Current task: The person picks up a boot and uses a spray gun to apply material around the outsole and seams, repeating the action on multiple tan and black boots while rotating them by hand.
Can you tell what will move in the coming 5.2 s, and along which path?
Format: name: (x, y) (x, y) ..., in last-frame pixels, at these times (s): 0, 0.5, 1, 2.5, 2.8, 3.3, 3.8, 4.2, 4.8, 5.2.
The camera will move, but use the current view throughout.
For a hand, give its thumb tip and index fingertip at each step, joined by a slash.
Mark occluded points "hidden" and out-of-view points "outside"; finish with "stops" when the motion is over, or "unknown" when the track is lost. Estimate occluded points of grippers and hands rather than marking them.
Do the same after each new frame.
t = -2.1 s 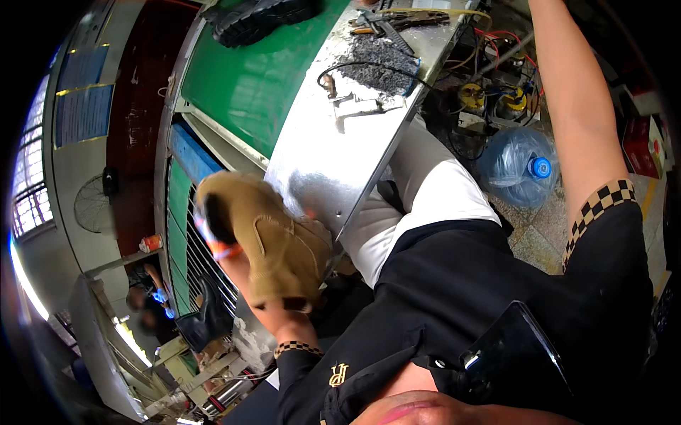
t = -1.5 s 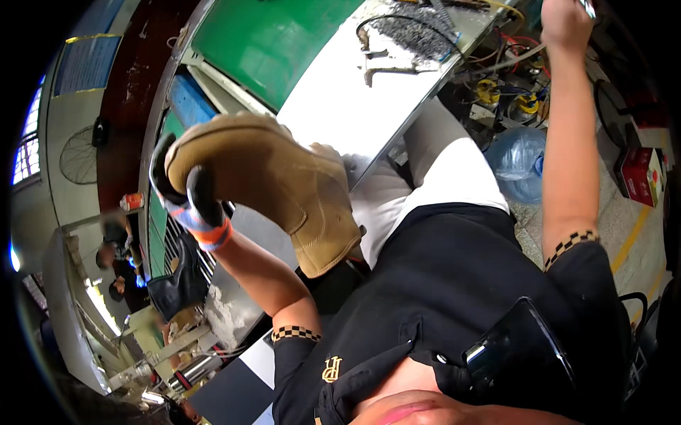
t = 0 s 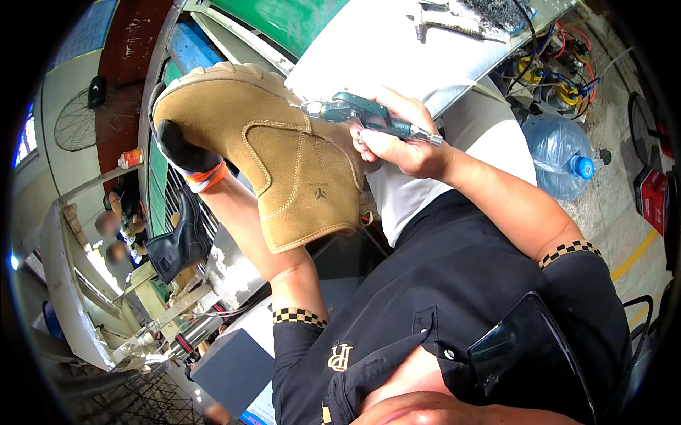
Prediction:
tan suede boot: (271, 149) (272, 155) (280, 150) (291, 136) (286, 147) (292, 157) (291, 148) (284, 155) (284, 146) (274, 135)
green spray gun: (367, 115) (377, 128) (380, 124) hidden hidden hidden hidden hidden hidden hidden
silver spray gun with yellow hose: outside outside outside outside outside outside outside (441, 51) (282, 49) (373, 93)
left hand: (166, 159)/(204, 77) (195, 159)/(221, 112) (182, 144)/(216, 84) (173, 111)/(156, 77) (175, 116)/(159, 83) (169, 145)/(167, 94) (162, 142)/(153, 91) (169, 153)/(156, 88) (173, 119)/(160, 65) (167, 117)/(203, 65)
right hand: (366, 137)/(341, 111) (385, 144)/(365, 125) (379, 145)/(360, 127) unknown

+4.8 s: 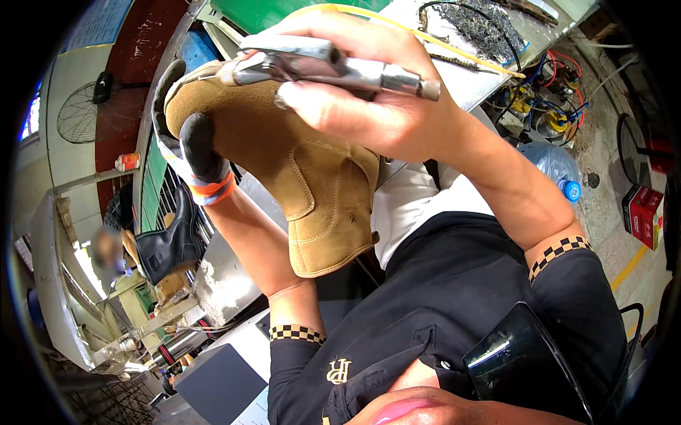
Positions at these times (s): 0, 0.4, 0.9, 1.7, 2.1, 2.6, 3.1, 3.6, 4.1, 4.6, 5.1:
tan suede boot: (293, 159) (283, 149) (273, 166) (276, 186) (267, 181) (279, 207) (295, 180) (305, 168) (317, 176) (321, 174) (318, 182)
silver spray gun with yellow hose: (314, 67) (379, 117) (388, 156) (402, 162) (384, 160) (370, 171) (377, 178) (400, 174) (441, 161) (459, 161) (478, 161)
left hand: (194, 119)/(184, 66) (185, 117)/(223, 73) (195, 122)/(230, 80) (195, 169)/(218, 135) (225, 202)/(226, 181) (279, 275)/(290, 258) (317, 253)/(345, 235) (327, 235)/(364, 214) (348, 206)/(411, 198) (358, 162)/(428, 153) (384, 180)/(405, 153)
right hand: (289, 100)/(264, 54) (363, 140)/(346, 99) (394, 167)/(378, 136) (401, 176)/(394, 151) (378, 172)/(371, 147) (362, 179)/(354, 153) (372, 185)/(360, 161) (393, 189)/(383, 170) (434, 182)/(435, 177) (445, 179)/(438, 160) (461, 163)/(453, 131)

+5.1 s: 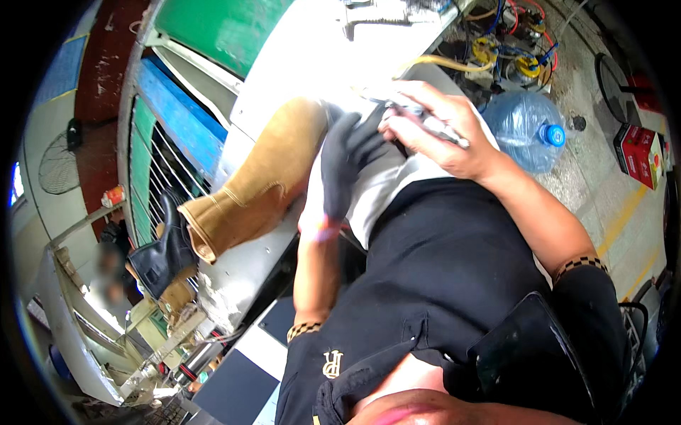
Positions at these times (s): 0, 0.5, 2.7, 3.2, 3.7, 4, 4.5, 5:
silver spray gun with yellow hose: (420, 117) outside hidden outside hidden hidden hidden hidden
tall black leather boot: (163, 255) (163, 255) (174, 246) (215, 243) (245, 258) (233, 261) (266, 196) (261, 195)
beige spray gun with black hose: (378, 15) (378, 15) (378, 15) (378, 15) (352, 29) (442, 10) (284, 93) (116, 133)
left hand: (325, 161)/(347, 128) (243, 262)/(201, 221) (155, 297)/(154, 307) (247, 273)/(232, 270) (210, 196)/(173, 182) (195, 229)/(150, 226) (127, 220)/(100, 184) (121, 169)/(109, 137)
right hand: (402, 124)/(385, 92) outside unknown

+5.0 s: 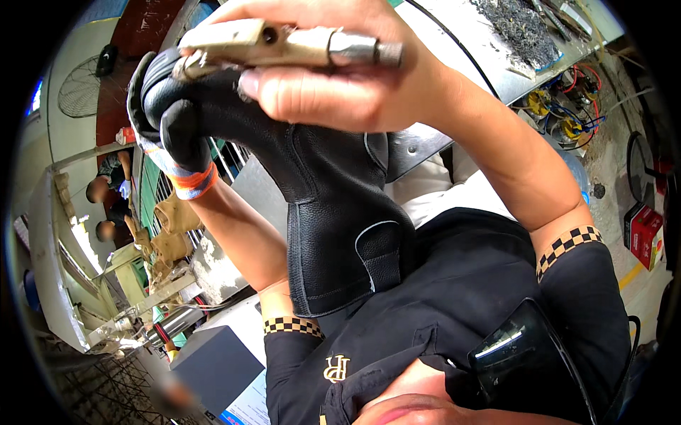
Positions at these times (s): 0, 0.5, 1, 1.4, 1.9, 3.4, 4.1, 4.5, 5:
tall black leather boot: (314, 181) (297, 165) (290, 161) (291, 165) (288, 173) (270, 163) (317, 142) (352, 99) (328, 85)
beige spray gun with black hose: (282, 48) (349, 64) (377, 102) (393, 116) (412, 114) (397, 160) (473, 181) (573, 177) (573, 150)
left hand: (181, 105)/(173, 62) (150, 97)/(168, 52) (201, 153)/(187, 71) (260, 174)/(233, 96) (309, 148)/(284, 97) (317, 255)/(338, 233) (368, 239)/(406, 207) (444, 140)/(497, 135) (263, 140)/(266, 128)
right hand: (264, 86)/(191, 23) (336, 87)/(303, 49) (365, 135)/(343, 95) (381, 139)/(359, 109) (398, 139)/(381, 118) (377, 174)/(363, 143) (448, 195)/(433, 170) (531, 176)/(522, 164) (530, 147)/(527, 126)

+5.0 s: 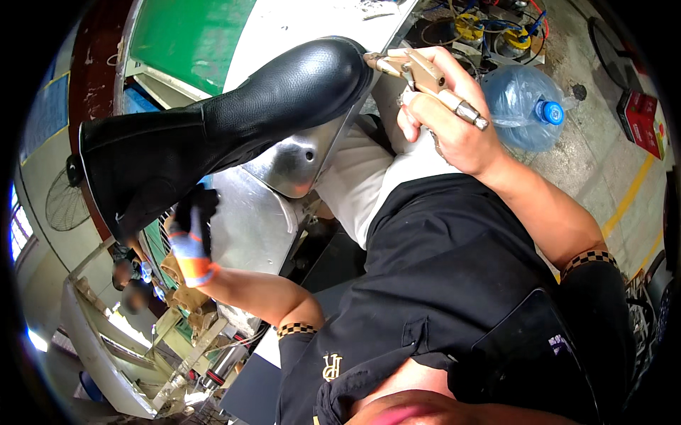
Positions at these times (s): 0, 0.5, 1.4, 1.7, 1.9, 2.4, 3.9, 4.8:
tall black leather boot: (229, 127) (249, 182) (249, 185) (240, 182) (227, 163) hidden (117, 74) (117, 74)
beige spray gun with black hose: (424, 78) (366, 6) (387, 97) (418, 70) outside outside outside (297, 45)
tan suede boot: (176, 266) (176, 266) (176, 266) (176, 266) (176, 266) hidden (187, 244) (241, 261)
left hand: (197, 202)/(198, 189) (243, 233)/(200, 237) (242, 239)/(210, 239) (237, 238)/(205, 241) (151, 221)/(152, 192) (117, 39)/(111, 30) (200, 277)/(195, 280) (237, 247)/(193, 247)
right hand: (409, 95)/(398, 72) (348, 15)/(352, 38) (379, 110)/(367, 74) (390, 77)/(376, 41) outside (313, 1)/outside outside outside

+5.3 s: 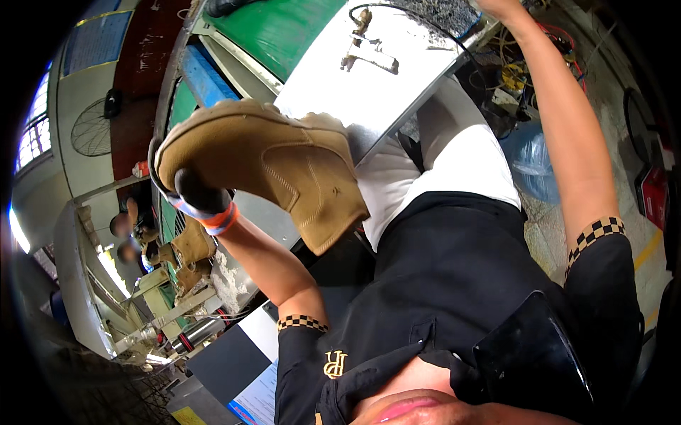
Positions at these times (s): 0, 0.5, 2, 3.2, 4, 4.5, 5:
silver spray gun with yellow hose: outside (306, 52) (344, 125) (340, 141) (336, 159) (345, 176) (379, 161)
tan suede boot: (282, 170) (263, 156) (256, 149) (260, 182) (274, 193) (275, 171) (278, 165)
left hand: (174, 177)/(158, 136) (174, 145)/(157, 109) (176, 147)/(212, 99) (220, 213)/(224, 199) (285, 250)/(302, 236) (296, 227)/(330, 208) (308, 207)/(350, 187)
right hand: outside (283, 98)/(257, 74) (336, 139)/(326, 117) (331, 148)/(323, 128) (330, 170)/(320, 141) (338, 181)/(325, 156) (370, 172)/(361, 160)

